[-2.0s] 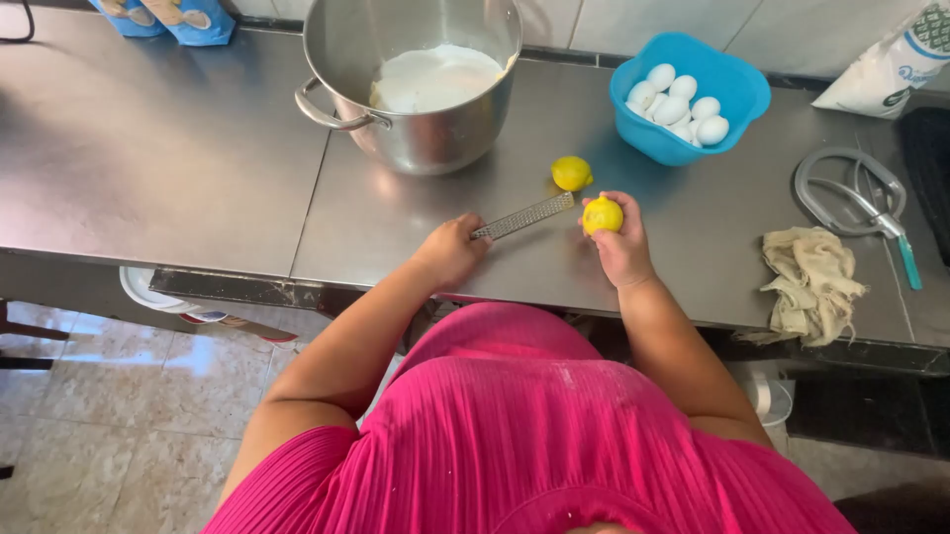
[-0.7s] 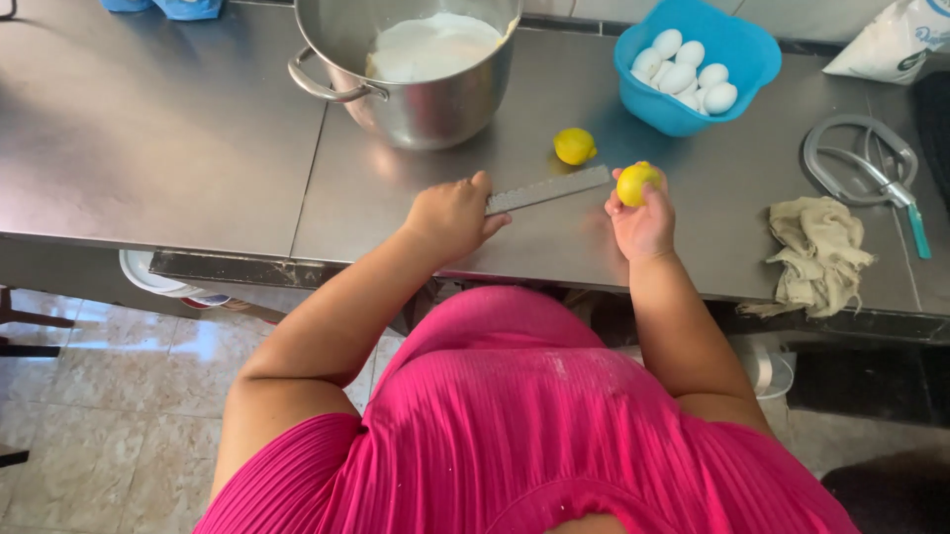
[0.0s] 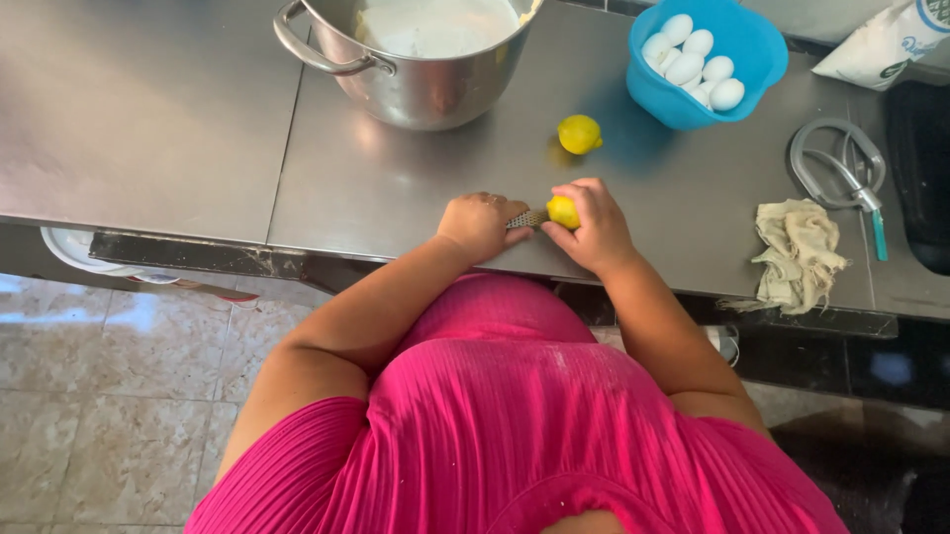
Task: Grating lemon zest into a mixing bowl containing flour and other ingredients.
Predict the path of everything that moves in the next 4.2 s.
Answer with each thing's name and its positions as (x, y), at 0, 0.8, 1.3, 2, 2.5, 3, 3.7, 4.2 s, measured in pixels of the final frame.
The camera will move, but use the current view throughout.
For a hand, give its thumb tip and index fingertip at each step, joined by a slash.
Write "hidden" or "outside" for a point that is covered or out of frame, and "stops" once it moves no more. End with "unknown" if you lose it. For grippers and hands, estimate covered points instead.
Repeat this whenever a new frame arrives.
yellow lemon: (566, 211) (568, 210) (608, 189) (595, 192) (545, 199) (547, 202) (599, 195) (585, 192)
long metal zester grater: (527, 220) (529, 218) (553, 219) (549, 202) (524, 208) (525, 211) (545, 209) (540, 207)
left hand: (532, 231)/(521, 213) (524, 226)/(515, 213) (528, 243)/(518, 214) (519, 210)/(515, 202) (531, 212)/(513, 205) (532, 223)/(513, 206) stops
right hand: (544, 223)/(557, 188) (545, 218)/(554, 195) (596, 184)/(608, 165) (578, 206)/(590, 169) (526, 208)/(533, 178) (526, 211)/(534, 186) (583, 198)/(592, 180) (568, 195)/(581, 175)

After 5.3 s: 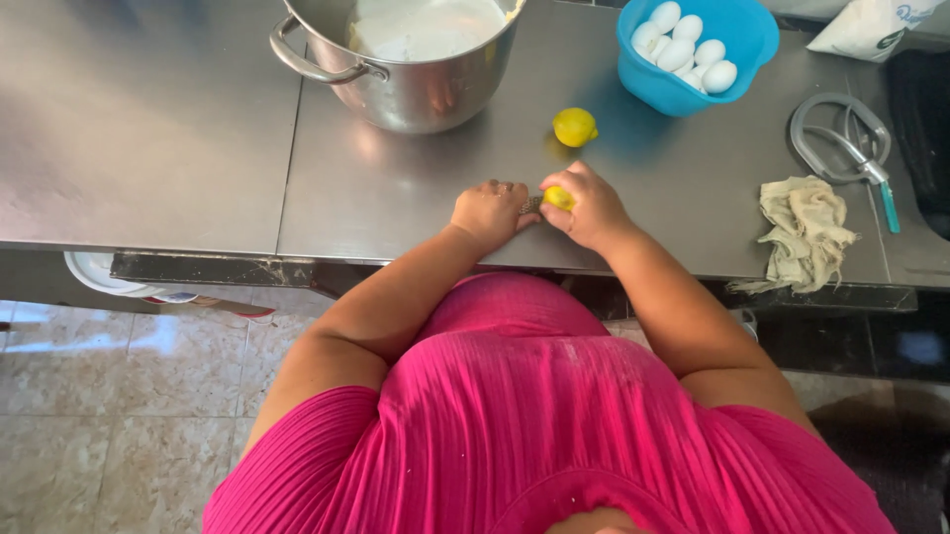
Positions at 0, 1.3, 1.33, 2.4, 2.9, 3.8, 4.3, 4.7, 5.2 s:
yellow lemon: (560, 197) (648, 177) (651, 176) (603, 189) (599, 191) (595, 194) (594, 195) (586, 199) (603, 191)
long metal zester grater: (534, 203) (558, 202) (558, 201) (551, 200) stops
right hand: (541, 209)/(546, 185) (669, 166)/(649, 154) (671, 169)/(650, 155) (585, 195)/(597, 173) (582, 200)/(588, 179) (588, 213)/(588, 191) (591, 216)/(594, 185) (585, 220)/(584, 190) (596, 213)/(600, 182)

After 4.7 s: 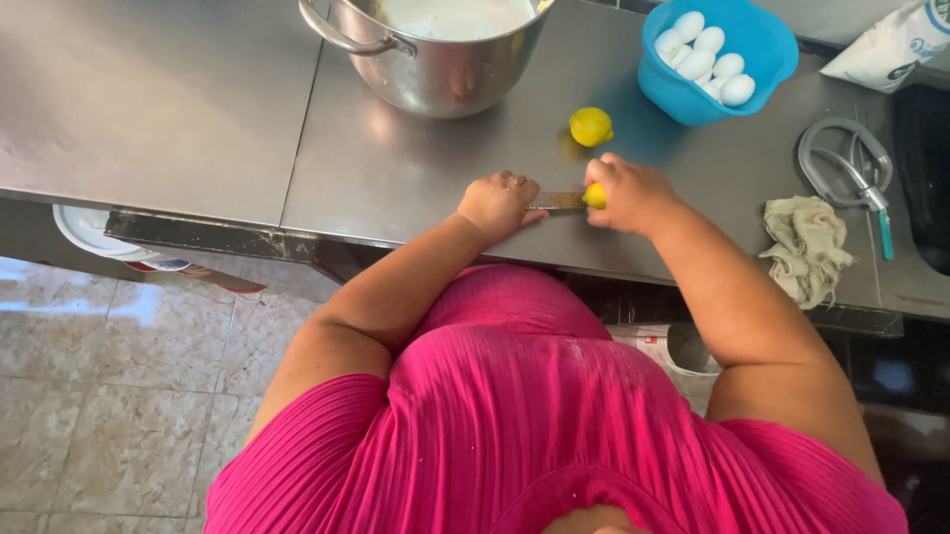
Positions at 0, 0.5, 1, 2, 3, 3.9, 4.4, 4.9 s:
yellow lemon: (597, 196) (614, 189) (631, 177) (638, 177) (584, 188) (629, 168) (627, 173) (615, 182)
long metal zester grater: (555, 200) (557, 199) (560, 198) (563, 197) (551, 200) (593, 203) (600, 204) (598, 197)
left hand: (545, 214)/(523, 199) (543, 211)/(522, 197) (543, 210)/(525, 195) (543, 209)/(532, 192) (550, 213)/(528, 192) (622, 99)/(613, 148) (623, 105)/(620, 153) (605, 101)/(604, 147)
right hand: (594, 217)/(595, 186) (606, 210)/(612, 180) (627, 194)/(632, 153) (663, 159)/(626, 162) (565, 194)/(573, 177) (629, 163)/(625, 150) (619, 175)/(632, 157) (600, 184)/(613, 167)

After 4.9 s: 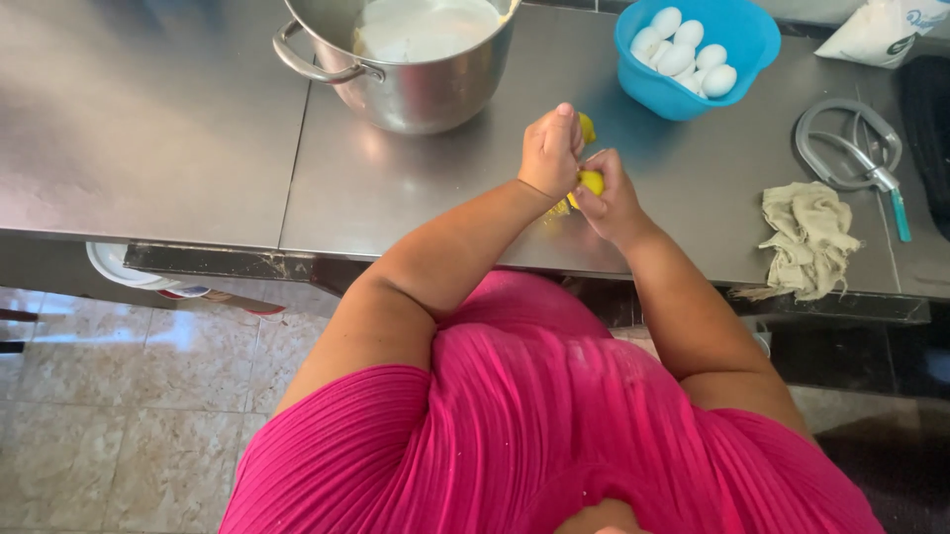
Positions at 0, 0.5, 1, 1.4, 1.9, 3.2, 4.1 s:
left hand: (564, 105)/(570, 150) (557, 104)/(564, 148) (568, 109)/(574, 154) (553, 109)/(564, 153) (545, 107)/(555, 150) (535, 117)/(548, 161) (547, 119)/(561, 163)
right hand: (576, 186)/(589, 168) (573, 204)/(585, 180) (588, 170)/(591, 148) (575, 181)/(583, 161) (567, 196)/(580, 178) (570, 197)/(579, 178) (569, 195)/(582, 171)

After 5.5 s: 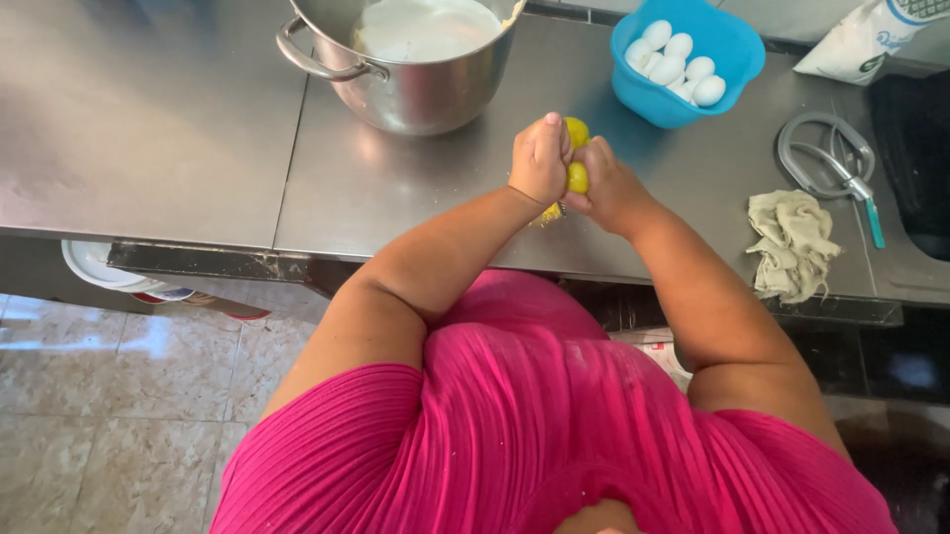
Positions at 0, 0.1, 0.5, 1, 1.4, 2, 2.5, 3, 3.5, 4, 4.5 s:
yellow lemon: (577, 178) (575, 188) (576, 197) (575, 191) (582, 185) (581, 176) (574, 178) (579, 180) (571, 186) (565, 183) hidden
right hand: (559, 194)/(579, 162) (559, 206)/(577, 171) (564, 215)/(578, 182) (558, 212)/(573, 173) (570, 200)/(582, 169) (575, 176)/(575, 161) (564, 174)/(565, 161) (574, 174)/(568, 170) (567, 184)/(570, 179) (566, 183)/(567, 178) (568, 176)/(575, 176)

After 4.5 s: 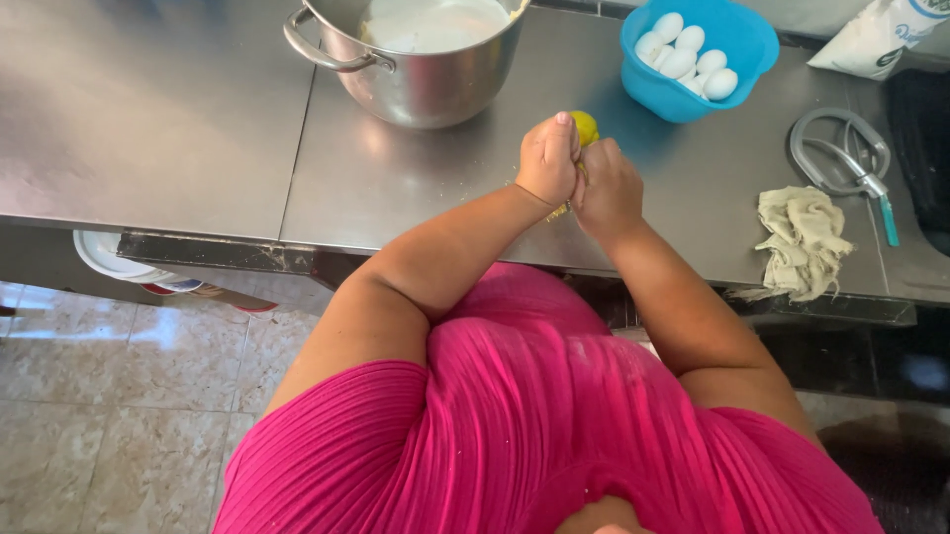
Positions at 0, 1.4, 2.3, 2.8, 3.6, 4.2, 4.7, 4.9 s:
left hand: (562, 117)/(571, 159) (553, 115)/(568, 156) (541, 115)/(557, 159) (553, 115)/(565, 157) (551, 116)/(563, 158) (547, 123)/(558, 163) stops
right hand: (580, 168)/(586, 168) (579, 177)/(578, 162) (571, 183)/(575, 161) (563, 181)/(573, 157) (576, 180)/(580, 160) (570, 174)/(573, 155) (572, 184)/(572, 165) (566, 179)/(566, 161)

